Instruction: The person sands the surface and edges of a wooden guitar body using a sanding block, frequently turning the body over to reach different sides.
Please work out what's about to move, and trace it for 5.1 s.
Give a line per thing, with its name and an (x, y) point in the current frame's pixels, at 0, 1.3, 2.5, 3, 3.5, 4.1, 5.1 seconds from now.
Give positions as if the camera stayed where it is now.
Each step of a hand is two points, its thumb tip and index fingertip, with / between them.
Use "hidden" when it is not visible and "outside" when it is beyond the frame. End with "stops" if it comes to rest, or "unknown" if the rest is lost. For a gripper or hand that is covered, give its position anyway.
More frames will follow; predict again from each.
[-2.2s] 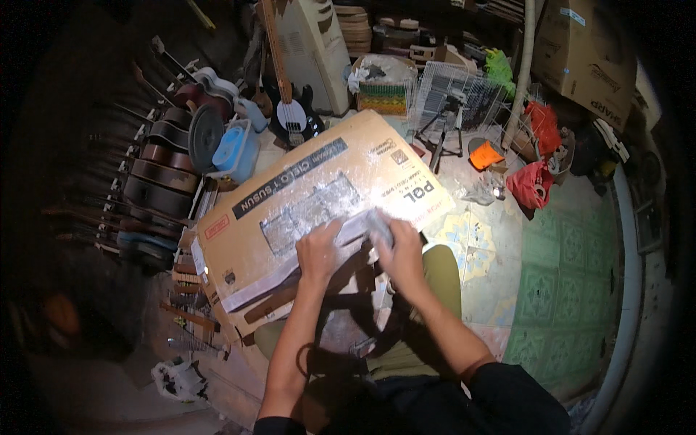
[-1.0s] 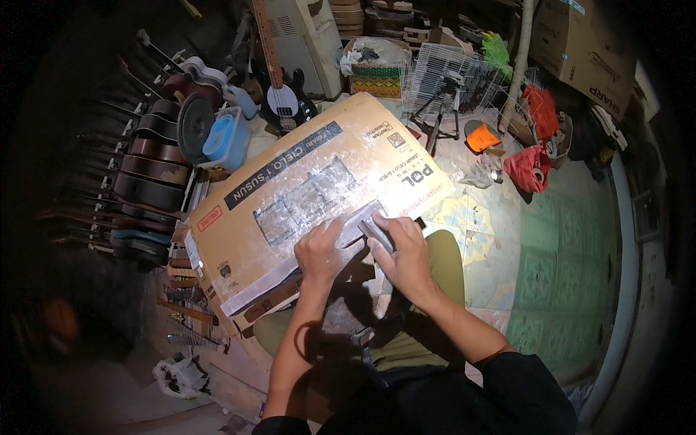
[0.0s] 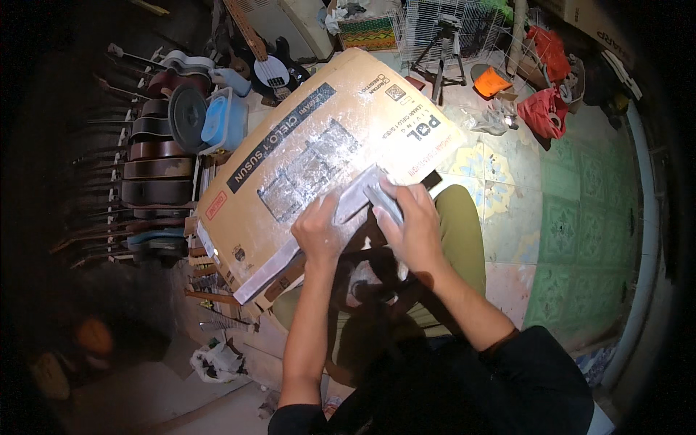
wooden guitar body: (309, 234) (312, 235) (319, 218) (318, 220) (306, 214) (305, 224) (307, 222)
gray sanding block: (383, 200) (379, 196) (416, 202) (416, 190) (386, 157) (388, 170) (384, 165)
left hand: (341, 200)/(337, 186) (361, 205)/(336, 187) (345, 177)/(340, 158) (356, 183)/(337, 158) (356, 181)/(337, 159) (354, 186)/(342, 168) (337, 188)/(347, 166)
right hand: (384, 209)/(388, 186) (377, 203)/(382, 175) (415, 202)/(414, 189) (410, 195)/(414, 177) (378, 161)/(381, 143) (383, 170)/(390, 150) (377, 175)/(383, 156)

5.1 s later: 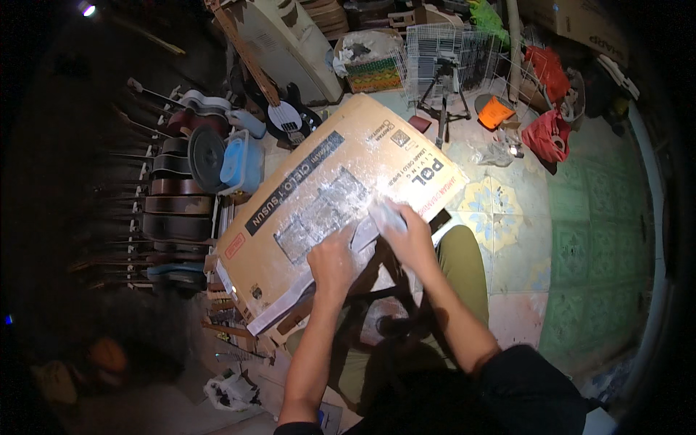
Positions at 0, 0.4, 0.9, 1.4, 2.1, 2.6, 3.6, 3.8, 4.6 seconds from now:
wooden guitar body: (318, 271) (320, 268) (319, 266) (324, 266) (331, 271) (332, 270) (323, 275) (319, 280) (327, 276)
gray sanding block: (387, 216) (384, 201) (382, 200) (406, 218) (418, 235) (422, 236) (400, 217) (397, 227) (410, 213)
left hand: (344, 240)/(353, 219) (347, 241)/(357, 222) (351, 237)/(355, 218) (360, 233)/(354, 208) (363, 233)/(368, 213) (360, 233)/(367, 217) (351, 243)/(352, 234) (353, 248)/(351, 239) (358, 247)/(360, 237)
right hand: (380, 227)/(386, 208) (380, 209)/(383, 193) (376, 208)/(379, 190) (405, 215)/(402, 206) (428, 224)/(411, 223) (430, 226)/(420, 217) (392, 225)/(397, 205) (392, 233)/(401, 214) (400, 220)/(406, 203)

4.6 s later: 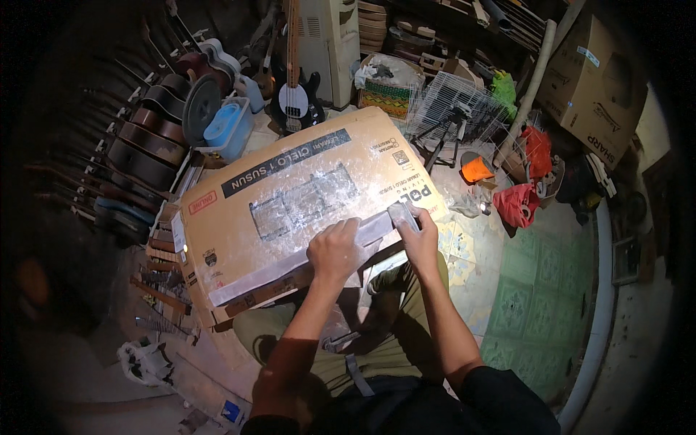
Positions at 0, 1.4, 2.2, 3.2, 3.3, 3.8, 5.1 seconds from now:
wooden guitar body: (309, 257) (306, 250) (298, 251) (295, 262) (299, 258) (299, 266) (303, 259)
gray sanding block: (403, 219) (392, 262) (388, 222) (381, 232) (393, 220) (391, 231) (415, 227)
left hand: (348, 236)/(354, 227) (346, 222)/(359, 203) (339, 237)/(332, 215) (353, 237)/(346, 221) (353, 232)/(348, 217) (351, 245)/(351, 228) (349, 247)/(351, 225)
right hand: (395, 222)/(401, 210) (393, 259)/(389, 251) (386, 228)/(392, 212) (380, 233)/(390, 214) (387, 224)/(398, 209) (384, 239)/(393, 224) (411, 231)/(414, 220)

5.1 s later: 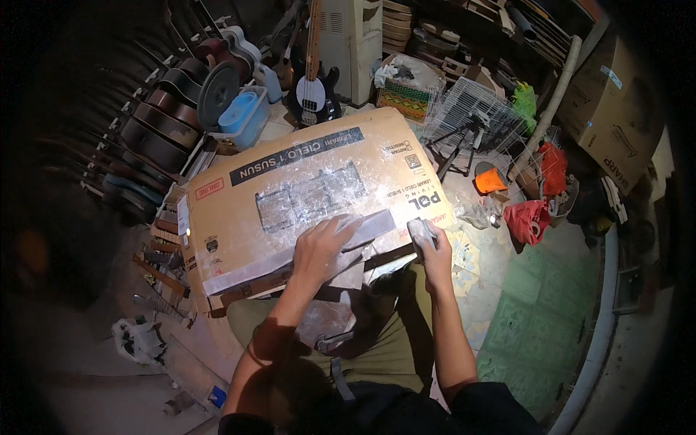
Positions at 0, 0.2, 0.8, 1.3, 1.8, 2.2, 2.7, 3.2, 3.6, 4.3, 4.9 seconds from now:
wooden guitar body: (301, 256) (298, 252) (296, 255) (320, 246) (350, 219) (305, 234) (295, 232) (316, 232) (326, 235) (311, 242) (328, 247)
gray sanding block: (422, 234) (425, 257) (408, 242) (413, 187) (401, 156) (331, 226) (361, 290) (395, 258) (429, 196) (342, 252) (358, 263)
left hand: (350, 248)/(354, 225) (362, 239)/(373, 217) (328, 256)/(310, 231) (361, 235)/(336, 222) (366, 223)/(347, 212) (301, 221)/(271, 220) (296, 231)/(265, 225) (259, 191)/(250, 157) (258, 241)/(242, 218) (294, 269)/(275, 252) (315, 259)/(323, 251)
right hand: (417, 237)/(421, 226) (423, 258)/(425, 245) (407, 245)/(412, 228) (408, 192)/(423, 172) (396, 157)/(404, 147) (330, 231)/(337, 208) (354, 298)/(371, 281) (387, 265)/(404, 244) (422, 200)/(436, 187) (335, 260)/(346, 234) (353, 267)/(368, 248)

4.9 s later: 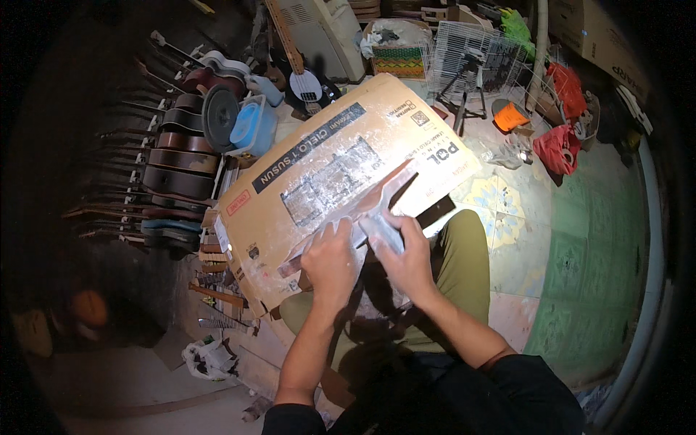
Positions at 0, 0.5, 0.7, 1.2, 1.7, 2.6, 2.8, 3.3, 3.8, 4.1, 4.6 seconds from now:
wooden guitar body: (350, 223) (347, 222) (343, 224) (340, 225) (335, 223) stops
gray sanding block: (382, 232) (386, 221) (379, 230) (376, 224) (367, 207) (360, 219) (350, 234) (346, 232) (352, 215) (353, 196) (354, 198)
left hand: (341, 238)/(346, 228) (339, 235)/(341, 223) (334, 243)/(338, 229) (331, 241)/(335, 228) (330, 240)/(331, 228) (336, 239)/(334, 234) (334, 234)/(329, 227) (328, 236)/(322, 231) (327, 235)/(323, 229) stops
right hand: (378, 237)/(388, 214) (379, 227)/(387, 209) (376, 236)/(385, 217) (370, 234)/(380, 212) (358, 216)/(367, 196) (355, 229)/(363, 205) (347, 243)/(355, 216) (342, 243)/(348, 213) (347, 225)/(353, 203) (345, 203)/(350, 181) (348, 208)/(354, 183)

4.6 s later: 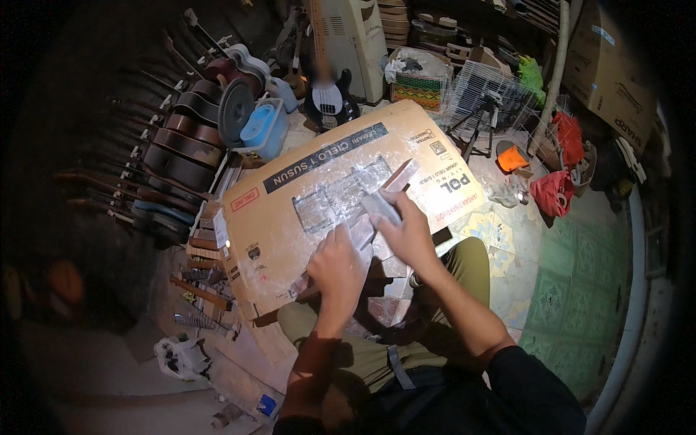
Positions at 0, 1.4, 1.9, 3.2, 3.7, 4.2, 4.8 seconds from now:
wooden guitar body: (351, 229) (344, 231) (339, 228) (341, 227) (342, 220) (341, 215) (329, 222)
gray sanding block: (381, 210) (379, 211) (370, 209) (349, 240) (369, 200) (353, 207) (342, 217)
left hand: (349, 243)/(342, 234) (330, 245)/(330, 235) (327, 238)/(325, 230) (341, 242)/(312, 227) (342, 239)/(318, 215) (319, 243)/(314, 222) (314, 250)/(283, 239)
right hand: (374, 219)/(381, 196) (372, 219)/(380, 199) (362, 215)/(368, 195) (353, 253)/(350, 224) (365, 206)/(370, 190) (349, 213)/(356, 193) (339, 225)/(346, 203)

